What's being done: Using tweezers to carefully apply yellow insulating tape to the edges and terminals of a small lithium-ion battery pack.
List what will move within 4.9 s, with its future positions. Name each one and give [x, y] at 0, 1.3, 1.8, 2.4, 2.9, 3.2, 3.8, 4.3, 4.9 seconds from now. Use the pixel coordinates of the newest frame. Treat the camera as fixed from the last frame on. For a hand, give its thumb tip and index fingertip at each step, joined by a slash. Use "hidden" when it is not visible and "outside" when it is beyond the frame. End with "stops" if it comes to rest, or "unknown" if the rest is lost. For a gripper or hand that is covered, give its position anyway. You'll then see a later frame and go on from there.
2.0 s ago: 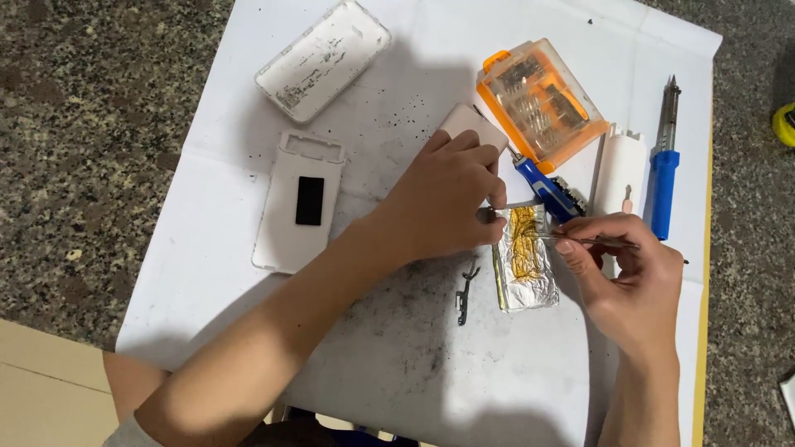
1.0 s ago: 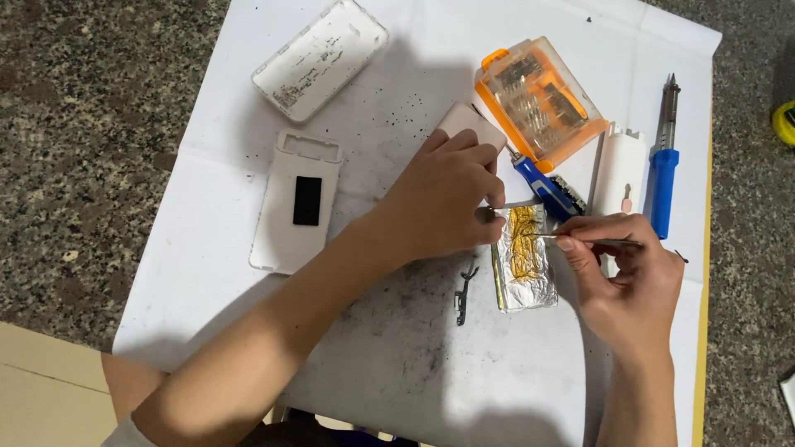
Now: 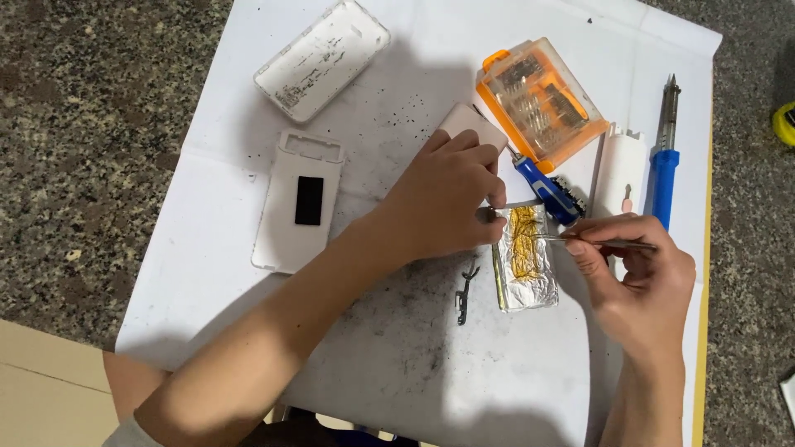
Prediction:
metal tweezers: [598, 242] [590, 245] [586, 238] [604, 240] [621, 249] [616, 253] [624, 250] [604, 249] [586, 246]
left hand: [503, 226]/[495, 213] [502, 225]/[494, 215] [500, 223]/[492, 216] [502, 223]/[500, 212] [545, 253]/[546, 249] [539, 250]/[537, 255] [496, 257]/[494, 255] [477, 287]/[473, 273] [513, 218]/[501, 212]
right hand: [570, 244]/[589, 238] [557, 245]/[572, 240] [559, 239]/[577, 236] [581, 240]/[602, 237] [601, 256]/[628, 248] [593, 260]/[619, 251] [603, 258]/[630, 249] [581, 257]/[604, 248] [561, 253]/[574, 245]

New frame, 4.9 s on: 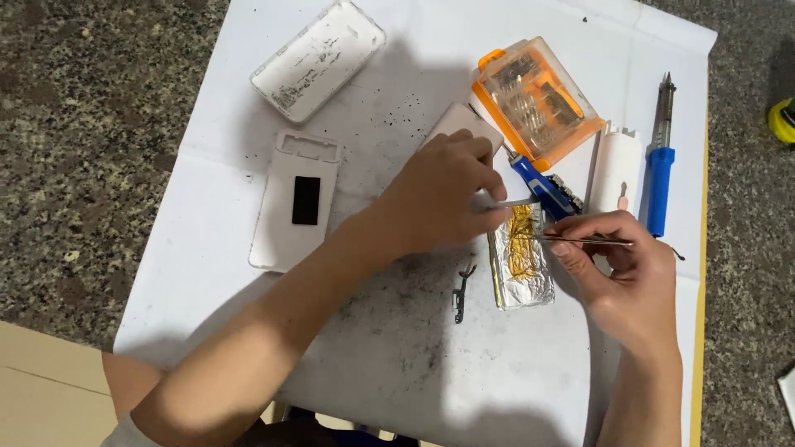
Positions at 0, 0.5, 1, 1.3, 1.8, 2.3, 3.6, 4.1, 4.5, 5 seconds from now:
metal tweezers: [579, 240] [576, 237] [575, 234] [594, 224] [586, 221] stops
right hand: [554, 246]/[567, 238] [547, 241]/[562, 236] [549, 232]/[567, 232] [573, 219]/[594, 220] [569, 217]/[586, 217] [567, 220]/[582, 219] [568, 215]/[585, 221] [562, 219]/[578, 219] [563, 221]/[576, 222] [567, 217]/[583, 220]

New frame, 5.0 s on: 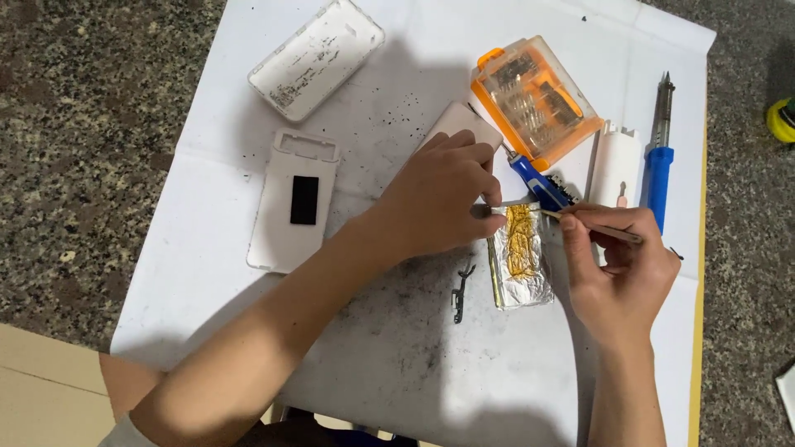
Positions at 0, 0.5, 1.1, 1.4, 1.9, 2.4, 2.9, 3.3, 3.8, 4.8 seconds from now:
right hand: [569, 218]/[585, 220] [562, 218]/[577, 221] [564, 220]/[577, 219] [560, 221]/[576, 219] [564, 218]/[583, 220] [563, 218]/[577, 217] [562, 219]/[575, 220] [564, 219]/[577, 220] [566, 216]/[579, 219] [560, 224]/[563, 218]

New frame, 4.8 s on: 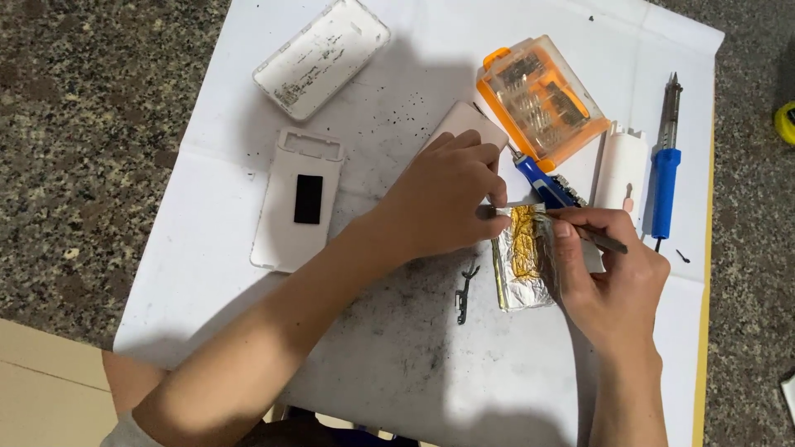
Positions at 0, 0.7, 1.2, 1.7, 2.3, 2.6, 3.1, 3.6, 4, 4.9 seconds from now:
metal tweezers: [580, 231] [582, 233] [585, 222] [582, 226] [581, 225] [583, 226] [594, 217] [584, 224] [576, 233] [584, 231]
right hand: [565, 226]/[569, 220] [569, 228]/[570, 222] [565, 218]/[576, 216] [564, 221]/[571, 218] [568, 217]/[573, 208] [571, 216]/[574, 209] [573, 210]/[589, 198] [568, 216]/[573, 216] [561, 222]/[563, 222] [565, 221]/[575, 202]

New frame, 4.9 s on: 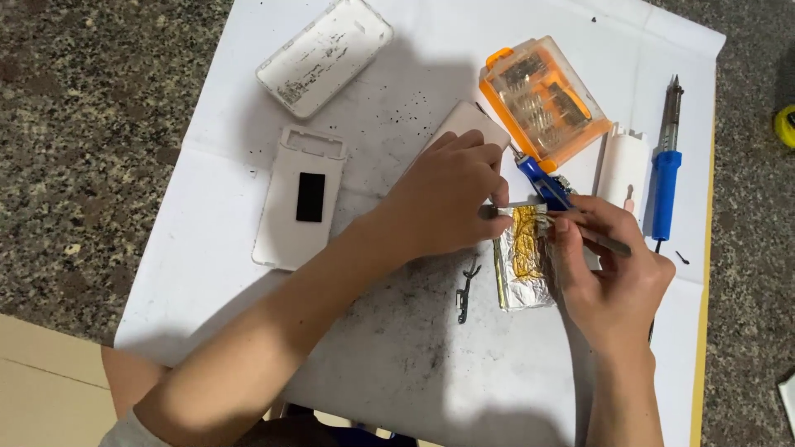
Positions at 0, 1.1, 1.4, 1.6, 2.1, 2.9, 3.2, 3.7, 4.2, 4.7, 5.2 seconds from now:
right hand: [565, 221]/[576, 203] [567, 224]/[594, 207] [563, 224]/[592, 209] [567, 222]/[590, 209] [570, 222]/[584, 222] [574, 221]/[604, 207] [571, 221]/[602, 207] [571, 220]/[599, 207] [569, 219]/[578, 216] [573, 218]/[579, 217] [568, 220]/[590, 207]

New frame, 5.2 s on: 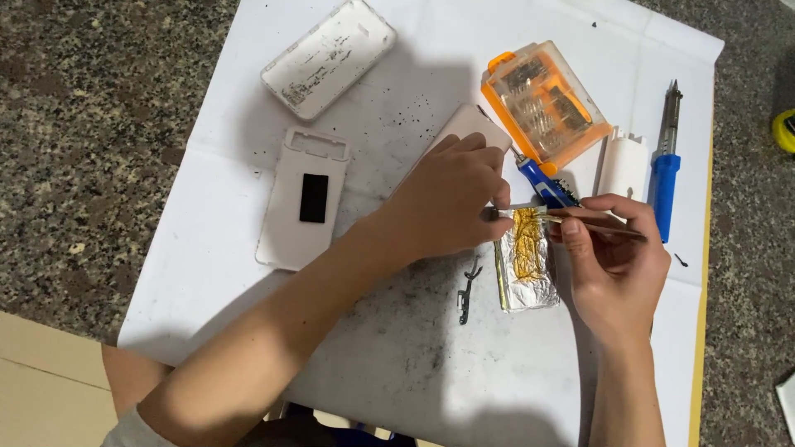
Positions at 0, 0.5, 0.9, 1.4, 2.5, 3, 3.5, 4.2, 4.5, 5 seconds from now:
metal tweezers: [590, 225] [590, 227] [594, 231] [602, 225] [607, 226] [618, 223] [607, 225] [581, 238] [579, 243] [579, 247]
left hand: [508, 223]/[496, 215] [508, 224]/[496, 213] [509, 225]/[497, 213] [520, 243]/[521, 234] [534, 210]/[533, 219] [529, 206]/[525, 216] [509, 216]/[494, 226] [503, 210]/[490, 212] stops
right hand: [567, 219]/[588, 206] [567, 219]/[581, 213] [571, 223]/[586, 213] [583, 217]/[595, 216] [593, 216]/[606, 227] [606, 210]/[621, 223] [591, 214]/[600, 224] [555, 236]/[563, 236] [554, 242]/[559, 236] [554, 244]/[562, 240]

